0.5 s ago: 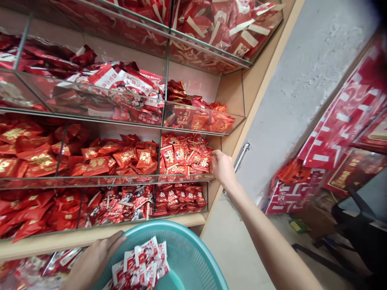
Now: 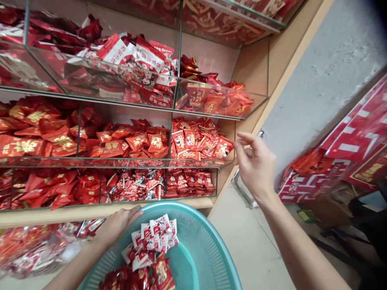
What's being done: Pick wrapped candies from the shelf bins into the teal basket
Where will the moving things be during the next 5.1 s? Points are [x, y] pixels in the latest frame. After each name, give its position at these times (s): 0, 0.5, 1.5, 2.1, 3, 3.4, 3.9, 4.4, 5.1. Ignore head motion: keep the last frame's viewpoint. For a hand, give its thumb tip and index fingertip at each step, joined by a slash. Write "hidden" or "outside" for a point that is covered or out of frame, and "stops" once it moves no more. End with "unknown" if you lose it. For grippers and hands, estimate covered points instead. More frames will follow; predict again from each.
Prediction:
teal plastic basket: [164, 255] [158, 278] [156, 275] [155, 275] [154, 274] [155, 275] [155, 276] [157, 273] [158, 278]
red cartoon-print candy packet: [224, 148] [169, 263] [155, 271] stops
right hand: [236, 146]/[234, 137] [175, 244]/[175, 238] [158, 260]/[159, 258] [156, 252]/[153, 257] [150, 230]/[151, 228] [148, 261]/[150, 262] [150, 245]/[147, 248] [145, 238]/[146, 242] [172, 250]/[175, 253]

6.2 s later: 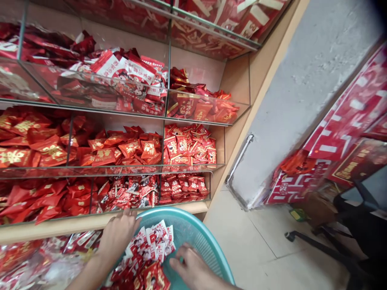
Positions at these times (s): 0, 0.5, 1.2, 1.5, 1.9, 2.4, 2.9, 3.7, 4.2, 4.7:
teal plastic basket: [164, 258] [164, 240] [163, 245] [160, 253] [159, 266] [160, 274] [159, 272] [160, 257] [161, 259] [159, 279]
red and gold candy packet: hidden hidden [201, 146] [202, 144] [201, 139] [164, 243] [149, 274] [141, 276] stops
left hand: [139, 215]/[134, 216] [145, 218]/[148, 215] [143, 220]/[147, 216] [143, 221]/[147, 216] stops
right hand: [173, 259]/[174, 264] [210, 144]/[210, 148] [197, 137]/[200, 146] [200, 135]/[203, 141] [211, 137]/[214, 144] [176, 232]/[178, 237] [144, 265]/[145, 266] [187, 147]/[182, 146] [181, 137]/[178, 136] [200, 142]/[197, 142]

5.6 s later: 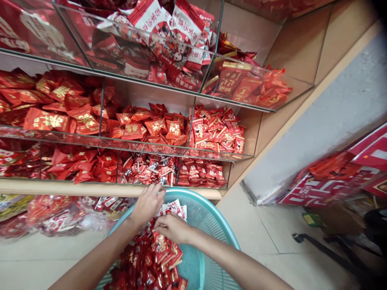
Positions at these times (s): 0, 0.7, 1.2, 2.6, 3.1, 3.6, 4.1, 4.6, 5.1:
teal plastic basket: [173, 248] [176, 232] [174, 227] [175, 247] [175, 247] [176, 248] [176, 244] [176, 232] [175, 228]
red cartoon-print candy packet: [199, 130] [199, 130] [199, 127] [183, 207] [165, 236] [158, 239] stops
right hand: [156, 230]/[155, 232] [187, 184]/[182, 182] [211, 121]/[205, 120] [199, 199]/[195, 204] [174, 235]/[179, 236] [163, 243]/[169, 243] [160, 243]/[167, 262] [217, 155]/[217, 158] [213, 136]/[209, 137]

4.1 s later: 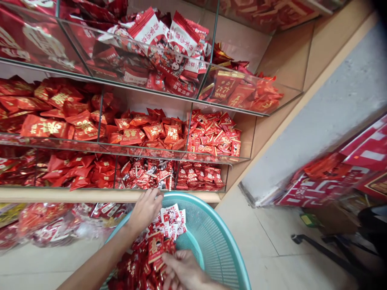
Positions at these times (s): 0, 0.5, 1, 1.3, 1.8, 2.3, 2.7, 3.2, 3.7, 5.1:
teal plastic basket: [175, 250] [175, 238] [174, 233] [174, 231] [175, 235] [175, 253] [175, 254] [175, 254] [176, 241] [176, 233]
red gold-edged candy packet: hidden hidden hidden [227, 139] [233, 130] [198, 206] [192, 251] [184, 246] stops
right hand: [160, 249]/[167, 269] [215, 159]/[215, 162] [210, 140]/[207, 141] [227, 132]/[225, 134] [239, 130]/[236, 129] [205, 200]/[203, 203] [187, 238]/[189, 240] [187, 232]/[188, 237] [215, 183]/[212, 184] [204, 122]/[207, 117]

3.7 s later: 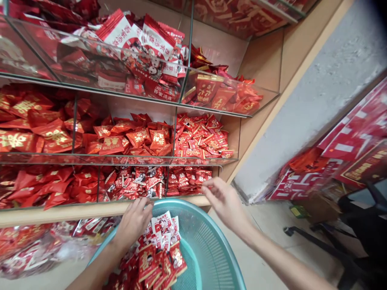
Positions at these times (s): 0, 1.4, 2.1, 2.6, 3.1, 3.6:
teal plastic basket: [168, 253] [168, 244] [168, 266] [167, 269] [168, 268] [166, 266]
red cartoon-print candy packet: hidden [197, 124] [210, 163] [184, 266] [178, 256] [176, 259]
right hand: [204, 188]/[202, 189] [190, 126]/[193, 121] [210, 173]/[209, 153] [192, 265]/[181, 267] [185, 255]/[171, 243] [186, 275]/[189, 251]

